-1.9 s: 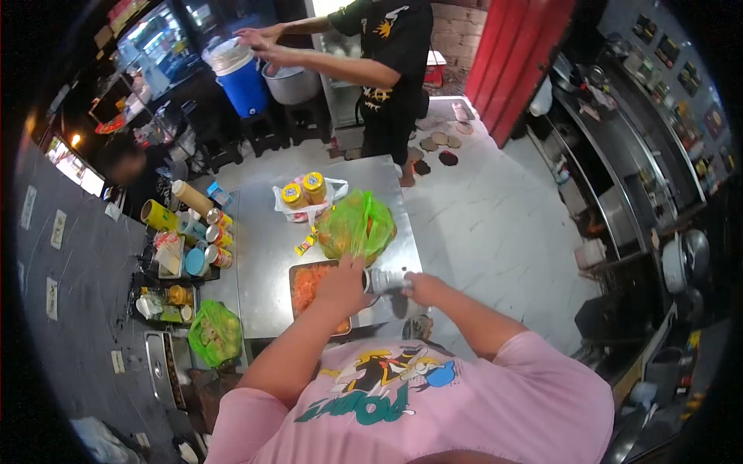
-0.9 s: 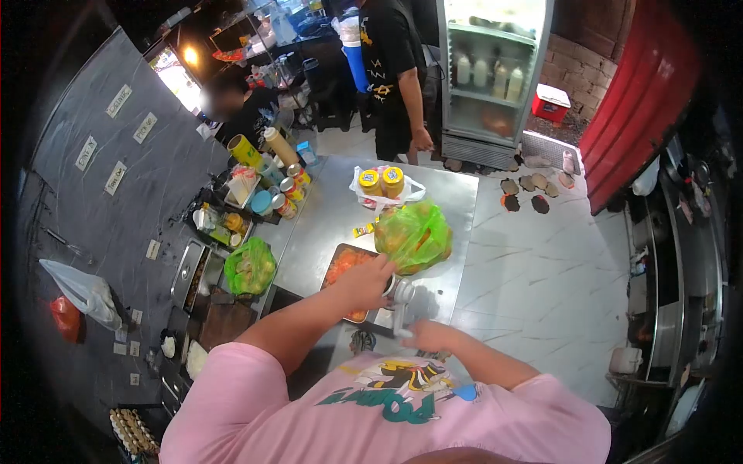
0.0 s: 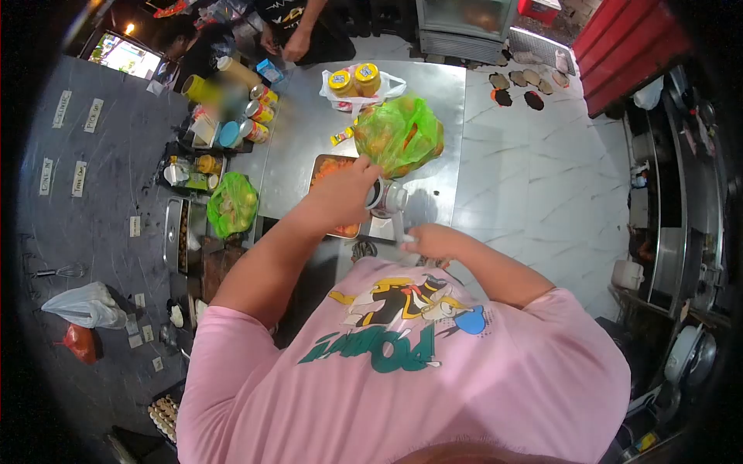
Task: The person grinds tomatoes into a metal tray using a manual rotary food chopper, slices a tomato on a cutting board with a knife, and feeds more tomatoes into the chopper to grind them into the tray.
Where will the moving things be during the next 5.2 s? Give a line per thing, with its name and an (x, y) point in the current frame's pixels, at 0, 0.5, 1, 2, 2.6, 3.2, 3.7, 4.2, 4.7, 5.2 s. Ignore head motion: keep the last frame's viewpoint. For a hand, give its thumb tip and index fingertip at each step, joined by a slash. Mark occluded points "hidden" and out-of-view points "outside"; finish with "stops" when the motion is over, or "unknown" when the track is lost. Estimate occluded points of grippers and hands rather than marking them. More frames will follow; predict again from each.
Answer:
white chopper crank handle: (401, 231) (418, 203) (410, 159) (401, 164) (389, 230) (441, 199) (392, 222) (401, 163) (417, 212) (397, 169)
white plastic pusher cup: (375, 194) (336, 174) (333, 221) (332, 226) (323, 222) (219, 265) (212, 290) hidden hidden hidden
left hand: (365, 209)/(376, 171) (334, 190)/(339, 144) (337, 236)/(344, 194) (334, 243)/(346, 183) (327, 240)/(346, 184) (228, 269)/(214, 252) (223, 285)/(205, 278) (264, 196)/(260, 179) (363, 208)/(366, 168) (361, 208)/(364, 178)
right hand: (401, 245)/(411, 231) (412, 213)/(423, 202) (414, 158)/(427, 152) (405, 176)/(407, 155) (392, 253)/(399, 238) (430, 203)/(443, 190) (396, 233)/(410, 235) (412, 157)/(420, 167) (413, 215)/(427, 220) (402, 169)/(412, 166)

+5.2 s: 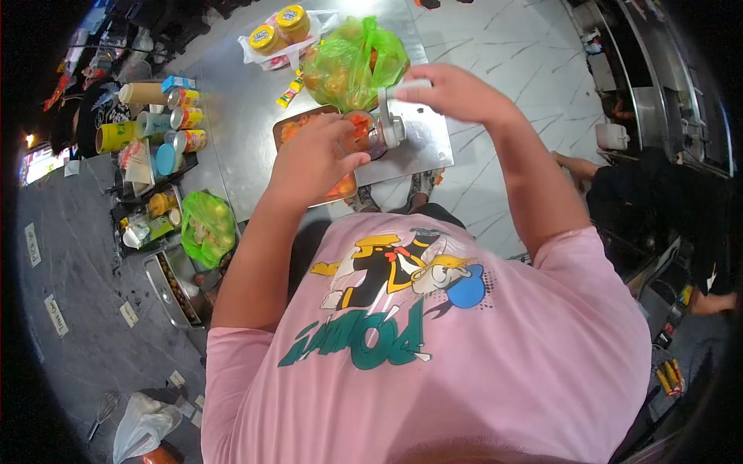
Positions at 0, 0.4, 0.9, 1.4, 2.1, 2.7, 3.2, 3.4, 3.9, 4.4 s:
white chopper crank handle: (388, 97) (395, 87) (409, 177) (390, 101) (387, 76) (411, 167) (391, 102) (389, 102) (386, 92) (391, 78)
right hand: (398, 94)/(402, 88) (402, 81)/(411, 81) (420, 185)/(431, 184) (402, 103)/(409, 89) (396, 74)/(403, 72) (421, 178)/(430, 174) (402, 98)/(407, 98) (402, 93)/(407, 99) (399, 76)/(404, 85) (403, 63)/(407, 70)

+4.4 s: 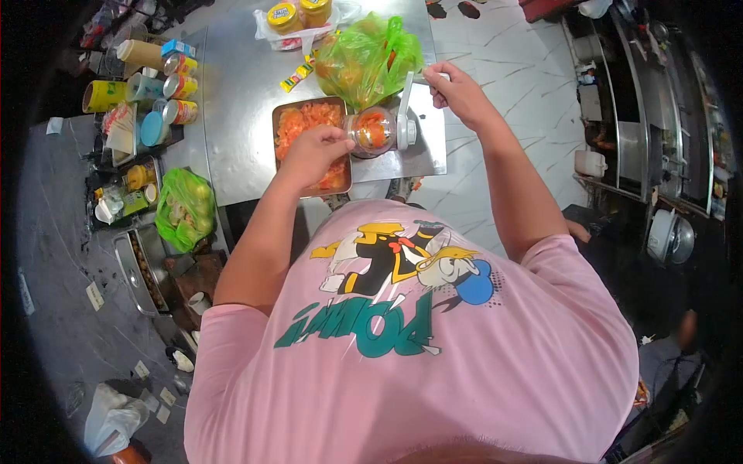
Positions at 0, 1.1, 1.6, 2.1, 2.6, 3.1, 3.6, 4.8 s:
white chopper crank handle: (410, 81) (429, 113) (422, 128) (419, 131) (419, 134) (413, 170) (410, 182) (410, 171)
left hand: (351, 141)/(346, 139) (353, 142)/(346, 130) (342, 129)/(341, 103) (375, 123)/(380, 111) (377, 123)/(380, 115) (373, 126)/(378, 112) (373, 123)/(376, 115) (377, 158)/(372, 102)
right hand: (426, 69)/(426, 76) (429, 116)/(437, 121) (416, 126)/(426, 125) (418, 129)/(424, 128) (418, 133)/(425, 133) (420, 178)/(430, 175) (425, 195)/(432, 186) (419, 179)/(425, 180)

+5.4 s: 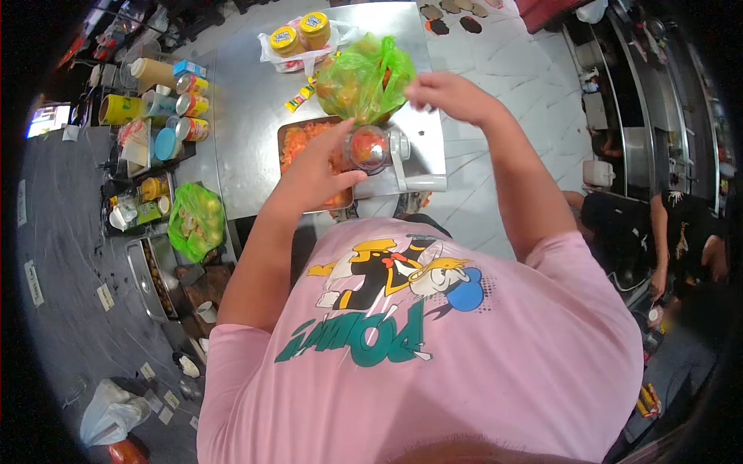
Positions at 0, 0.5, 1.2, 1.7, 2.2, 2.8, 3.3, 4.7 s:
tomato: hidden hidden hidden (393, 44) (373, 103) (321, 141) (310, 136) (366, 150)
left hand: (362, 172)/(353, 120) (261, 221)/(246, 204) (264, 260)/(254, 249) (253, 248)/(244, 236) (273, 170)/(262, 155) (302, 170)/(288, 146) (288, 155)/(284, 141) (251, 271)/(245, 261)
right hand: (408, 91)/(412, 100) (382, 74)/(385, 65) (372, 59)/(382, 51) (394, 29)/(393, 44) (389, 75)/(351, 105) (360, 115)/(311, 125) (343, 104)/(306, 116) (366, 161)/(367, 129)

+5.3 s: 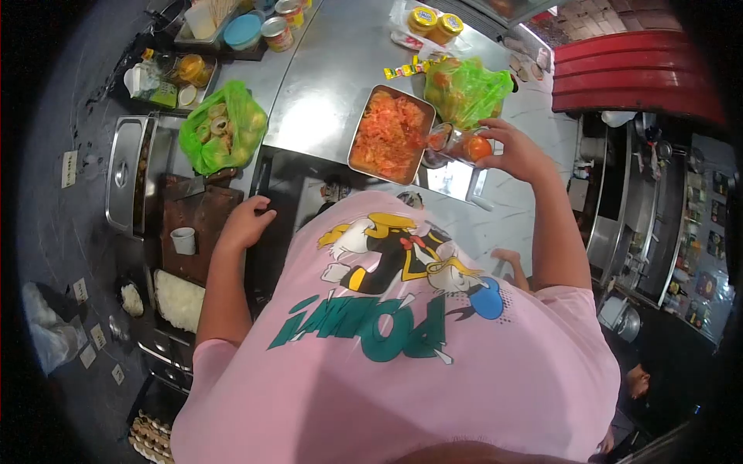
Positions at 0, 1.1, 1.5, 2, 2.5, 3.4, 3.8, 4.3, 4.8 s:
tomato: (476, 148) (486, 153) (480, 150) (482, 153) (479, 140) (197, 226) stops
kitchen knife: (189, 187) (189, 187) (189, 187) (189, 187) (189, 187) (178, 197) (191, 183) (195, 195) (194, 223)
left hand: (273, 210)/(266, 199) (484, 149)/(479, 143) (473, 162)/(481, 142) (472, 164)/(488, 139) (492, 163)/(482, 134) (207, 224)/(185, 217) (207, 232)/(188, 221) (203, 232)/(189, 228) (202, 233)/(189, 228)
right hand: (482, 164)/(480, 133) (534, 194)/(532, 188) (527, 196)/(525, 192) (518, 194)/(516, 191) (516, 213)/(518, 211) (203, 194)/(202, 182) (215, 183)/(212, 170) (218, 206)/(218, 192) (219, 234)/(221, 224)

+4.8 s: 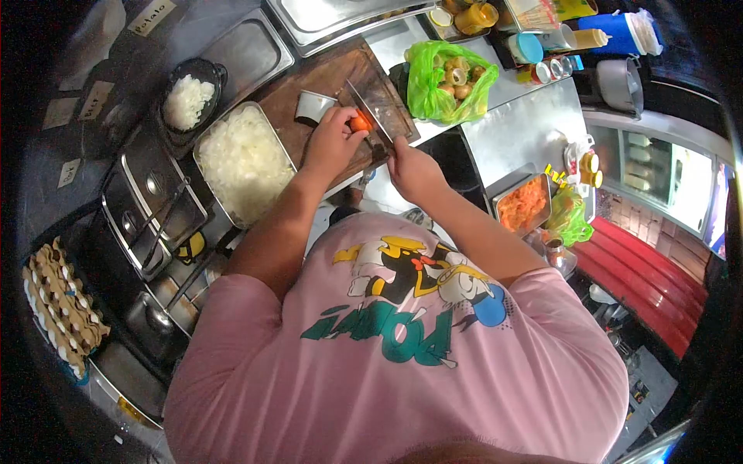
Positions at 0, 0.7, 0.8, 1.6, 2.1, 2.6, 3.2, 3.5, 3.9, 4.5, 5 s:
white chopper crank handle: (536, 284) (536, 284) (536, 284) (536, 284) (536, 284) (536, 284) (545, 278) (549, 275) (529, 268) (524, 279) (576, 264)
tomato: (360, 122) (363, 120) (361, 119) (355, 132) (342, 141) (381, 132) (540, 218) (551, 241) (544, 235) (515, 195) (532, 194)
tomato half: hidden hidden hidden (377, 125) (460, 182) (524, 237) (566, 264) stops
kitchen knife: (369, 115) (360, 113) (366, 110) (361, 83) (355, 93) stops
left hand: (365, 130)/(357, 112) (366, 131)/(354, 111) (367, 129)/(353, 111) (360, 137)/(355, 114) (348, 147)/(346, 123) (389, 145)/(387, 125) (542, 228)/(540, 210) (554, 247)/(550, 235) (550, 239)/(545, 229) (528, 191)/(519, 186) (536, 208)/(533, 189)
right hand: (391, 154)/(400, 148) (381, 150)/(387, 146) (384, 148)/(392, 144) (395, 114)/(396, 89) (383, 142)/(380, 117) (521, 245)/(530, 228) (560, 280)/(577, 273) (553, 287)/(565, 278) (540, 282)/(539, 277) (531, 297)/(529, 292) (581, 274)/(581, 269)

